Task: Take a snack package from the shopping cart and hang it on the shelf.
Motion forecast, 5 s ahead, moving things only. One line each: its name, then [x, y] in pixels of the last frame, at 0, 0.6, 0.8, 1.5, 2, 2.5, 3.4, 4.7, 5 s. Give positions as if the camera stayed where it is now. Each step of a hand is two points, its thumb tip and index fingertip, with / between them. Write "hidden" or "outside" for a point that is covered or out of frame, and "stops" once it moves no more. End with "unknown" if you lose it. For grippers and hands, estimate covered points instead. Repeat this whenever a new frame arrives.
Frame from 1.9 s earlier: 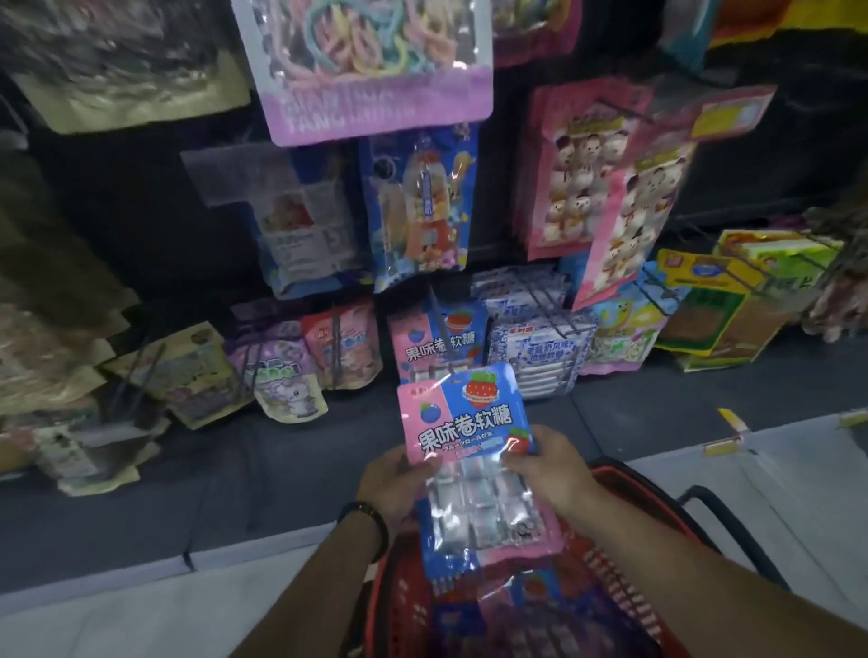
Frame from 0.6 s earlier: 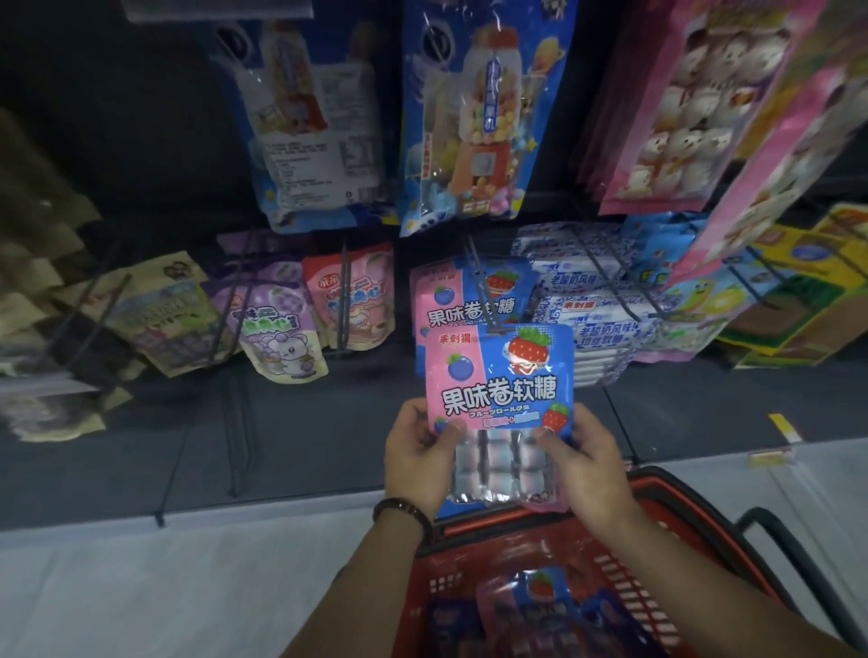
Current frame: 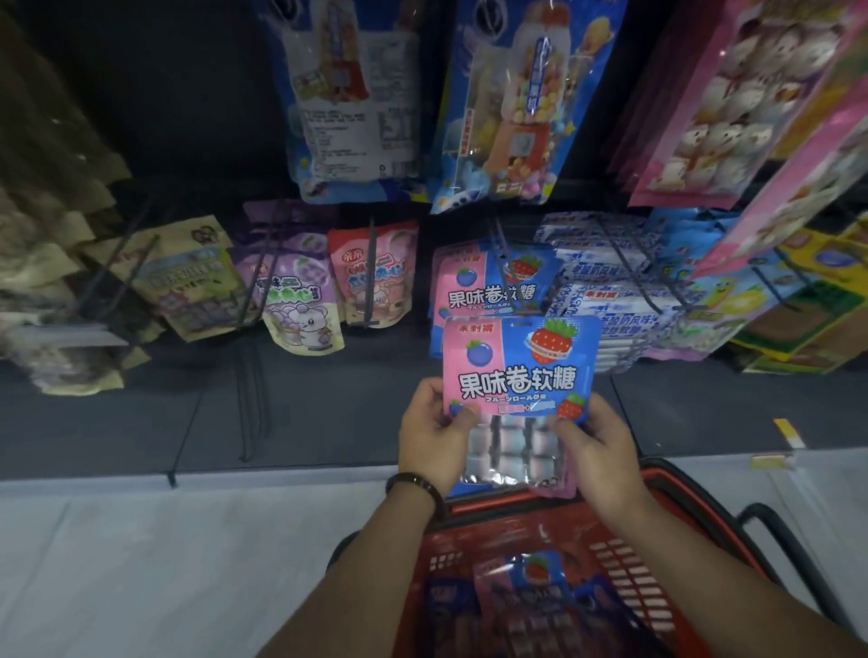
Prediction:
pink and blue fruit roll candy pack: [515, 404] [510, 384] [500, 353] [497, 347] [497, 347] [497, 347] [497, 347] hidden hidden
pink and blue fruit roll candy pack: [529, 604] [529, 604] [529, 604] [529, 604] [542, 626] [521, 626] [565, 569] [510, 417] [510, 393]
left hand: [472, 408]/[462, 403] [465, 386]/[461, 383] [460, 356]/[452, 359] [522, 504]/[514, 524] [564, 647]/[537, 640] [547, 581]/[528, 577] [553, 626]/[541, 591] [464, 417]/[474, 417] [461, 396]/[470, 395]
right hand: [551, 417]/[549, 403] [540, 393]/[540, 385] [532, 363]/[534, 366] [618, 484]/[613, 472] outside [553, 655]/outside outside/[621, 648] [559, 432]/[560, 432] [560, 412]/[560, 412]

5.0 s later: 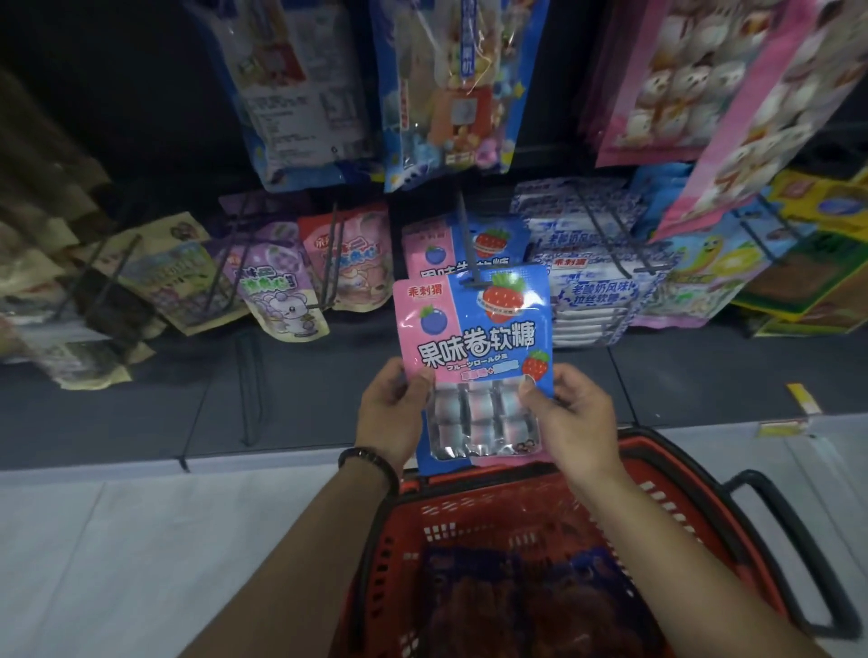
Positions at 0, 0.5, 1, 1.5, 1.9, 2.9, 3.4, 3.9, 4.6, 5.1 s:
pink and blue fruit roll candy pack: [477, 366] [474, 359] [470, 326] stops
blue gumball machine candy pack: [469, 604] [469, 604] [469, 604] [469, 604] [469, 604] [489, 604] [552, 598] [623, 644] [522, 499] [505, 269]
left hand: [424, 372]/[433, 370] [427, 362]/[433, 367] [426, 336]/[427, 347] [478, 434]/[467, 449] [529, 587]/[536, 599] [489, 546]/[469, 544] [569, 648]/[578, 619] outside outside/[417, 554] [453, 198]/[448, 195]
right hand: [524, 383]/[522, 383] [516, 370]/[516, 378] [517, 346]/[516, 359] [569, 436]/[564, 430] [589, 608]/[582, 602] [519, 630]/[528, 603] outside outside outside [610, 185]/[587, 221]

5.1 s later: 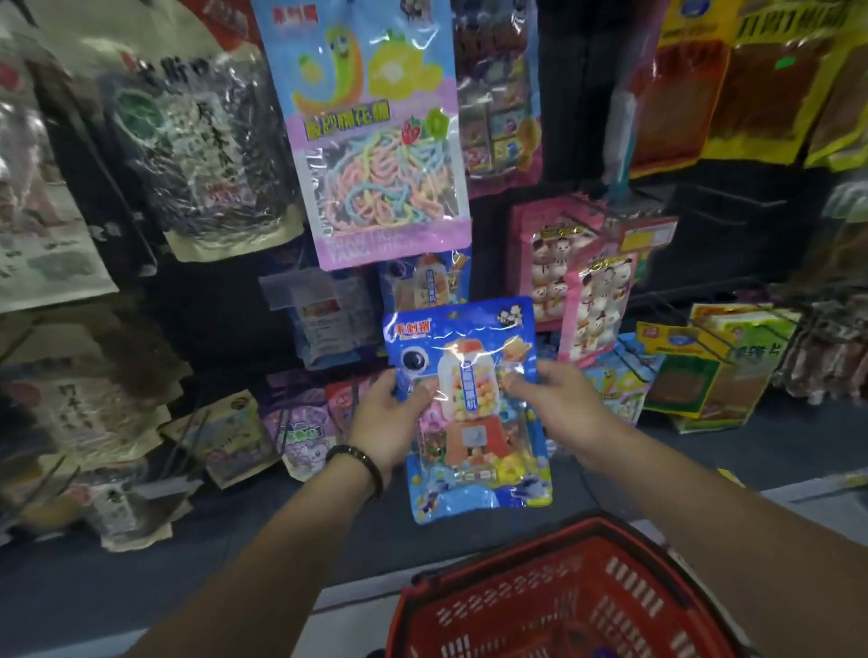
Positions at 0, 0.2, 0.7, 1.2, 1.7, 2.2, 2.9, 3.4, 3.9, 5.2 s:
blue gumball machine candy pack: [468, 407] [462, 374] [451, 340] [446, 313] [436, 336] stops
blue gumball machine candy pack: outside outside outside outside outside outside outside outside outside [506, 536]
left hand: [433, 381]/[431, 378] [427, 348]/[426, 342] [418, 321]/[415, 313] [419, 302]/[407, 300] [442, 394]/[438, 387] outside [527, 635]/[521, 637] [539, 634]/[533, 641] [493, 636]/[491, 654] [439, 471]/[450, 485]
right hand: [498, 371]/[496, 383] [493, 339]/[488, 346] [483, 315]/[481, 320] [474, 296]/[476, 301] [510, 382]/[509, 378] outside outside outside outside/[579, 654] [557, 423]/[557, 435]

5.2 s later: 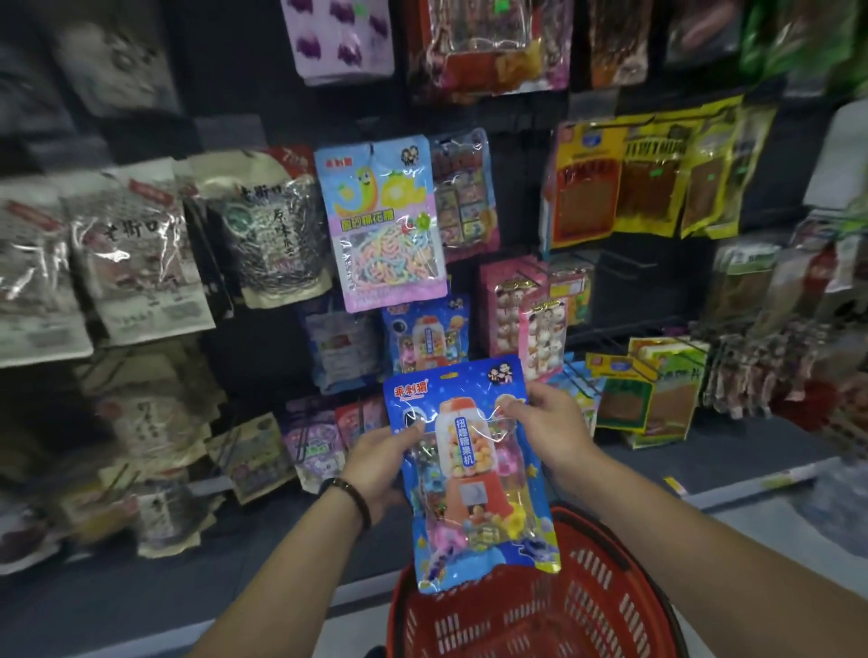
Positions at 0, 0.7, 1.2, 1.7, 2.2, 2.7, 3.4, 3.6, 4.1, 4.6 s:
blue gumball machine candy pack: [469, 472] [443, 386] [435, 368] [434, 362] [432, 346] [430, 338] [428, 337] [430, 346] stops
left hand: [426, 425]/[433, 437] [416, 341]/[411, 351] [406, 341]/[410, 341] [411, 326]/[409, 335] [407, 351]/[384, 348] [436, 391]/[423, 350] [423, 395]/[411, 352] [415, 423]/[394, 398] [417, 455]/[409, 448] [413, 441]/[413, 446]
right hand: [496, 396]/[497, 405] [471, 334]/[476, 347] [465, 325]/[475, 340] [462, 317]/[472, 334] [464, 329]/[476, 323] [442, 382]/[436, 338] [454, 384]/[447, 344] [469, 413]/[470, 387] [462, 477]/[464, 457] [454, 471]/[465, 440]

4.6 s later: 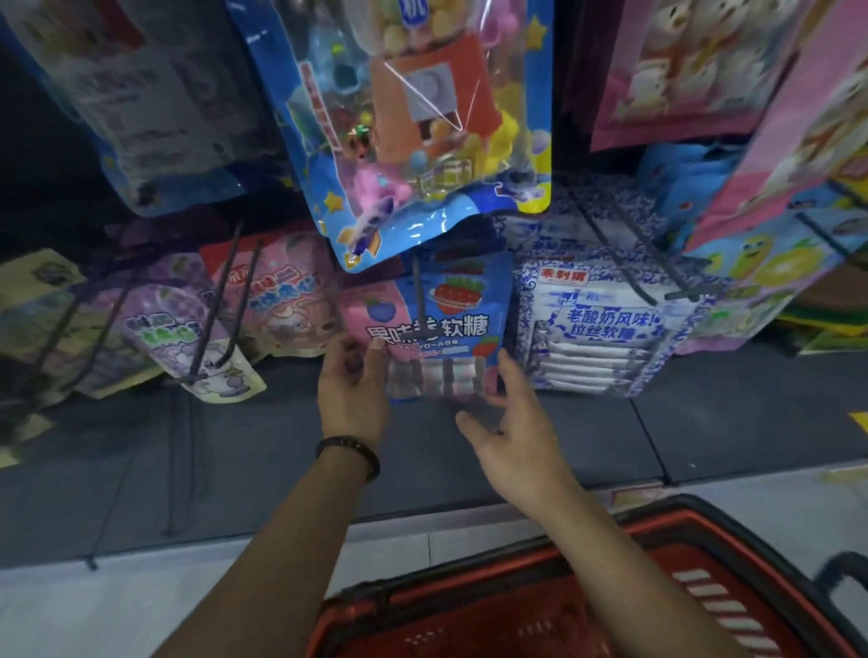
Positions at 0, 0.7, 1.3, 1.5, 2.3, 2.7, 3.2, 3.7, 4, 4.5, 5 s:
white and blue yogurt candy pack: [601, 326] [601, 326] [603, 330] [605, 312] [585, 267] [638, 289] stops
pink snowman marshmallow pack: [800, 122] [800, 122] [800, 122] [800, 122] [800, 122] [800, 122] [857, 27] outside outside outside outside
left hand: [375, 338]/[377, 347] [375, 340]/[383, 350] [591, 440]/[598, 404] [607, 422]/[626, 343] [578, 364]/[590, 294] [601, 387]/[608, 390] outside outside outside outside unknown
right hand: [461, 413]/[495, 343] [445, 404]/[485, 334] [645, 374]/[662, 336] [644, 356]/[661, 304] [620, 305]/[598, 287] [730, 307]/[746, 267] outside [834, 81]/outside [805, 16]/outside [864, 42]/outside unknown

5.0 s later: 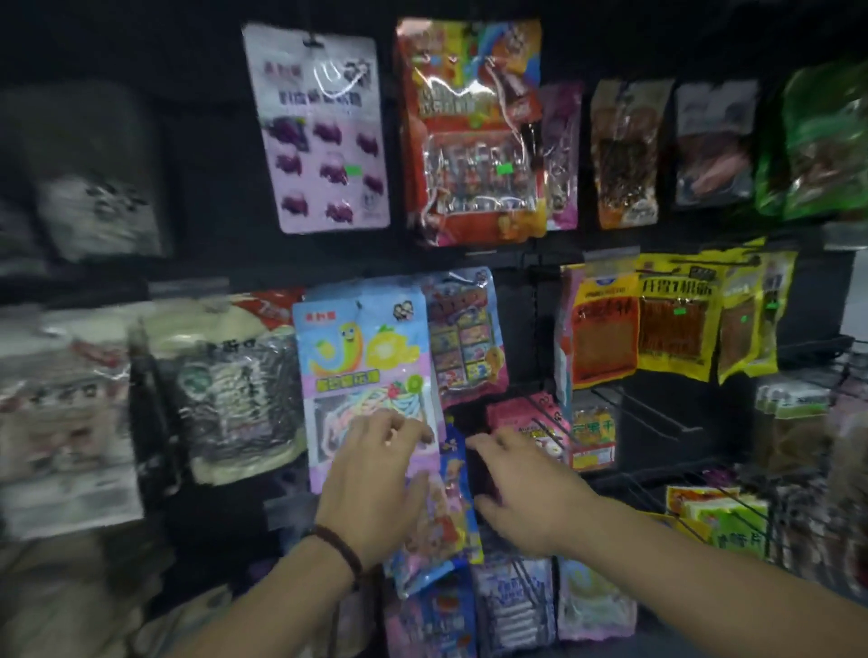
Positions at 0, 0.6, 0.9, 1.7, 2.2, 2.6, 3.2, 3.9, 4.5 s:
beige bag of dark sunflower seeds: [231, 391] [231, 391] [231, 391] [231, 391] [230, 372] [238, 369] [237, 366] [223, 383] [223, 383]
white illustrated sunflower seed bag: [68, 427] [68, 427] [68, 427] [68, 427] [68, 427] [68, 427] [68, 427] [43, 419] [57, 413]
left hand: [424, 474]/[428, 441] [338, 404]/[296, 354] [347, 397]/[316, 354] [348, 383]/[318, 336] [224, 474]/[218, 401] [239, 479]/[213, 406] [260, 462]/[210, 396] [72, 528]/[46, 447] [103, 492]/[71, 430]
right hand: [476, 494]/[471, 439] [387, 374]/[423, 349] [403, 354]/[431, 342] [399, 350]/[426, 337] [268, 456]/[217, 391] [252, 464]/[213, 386] [250, 445]/[230, 381] [80, 511]/[41, 432] [104, 497]/[82, 424]

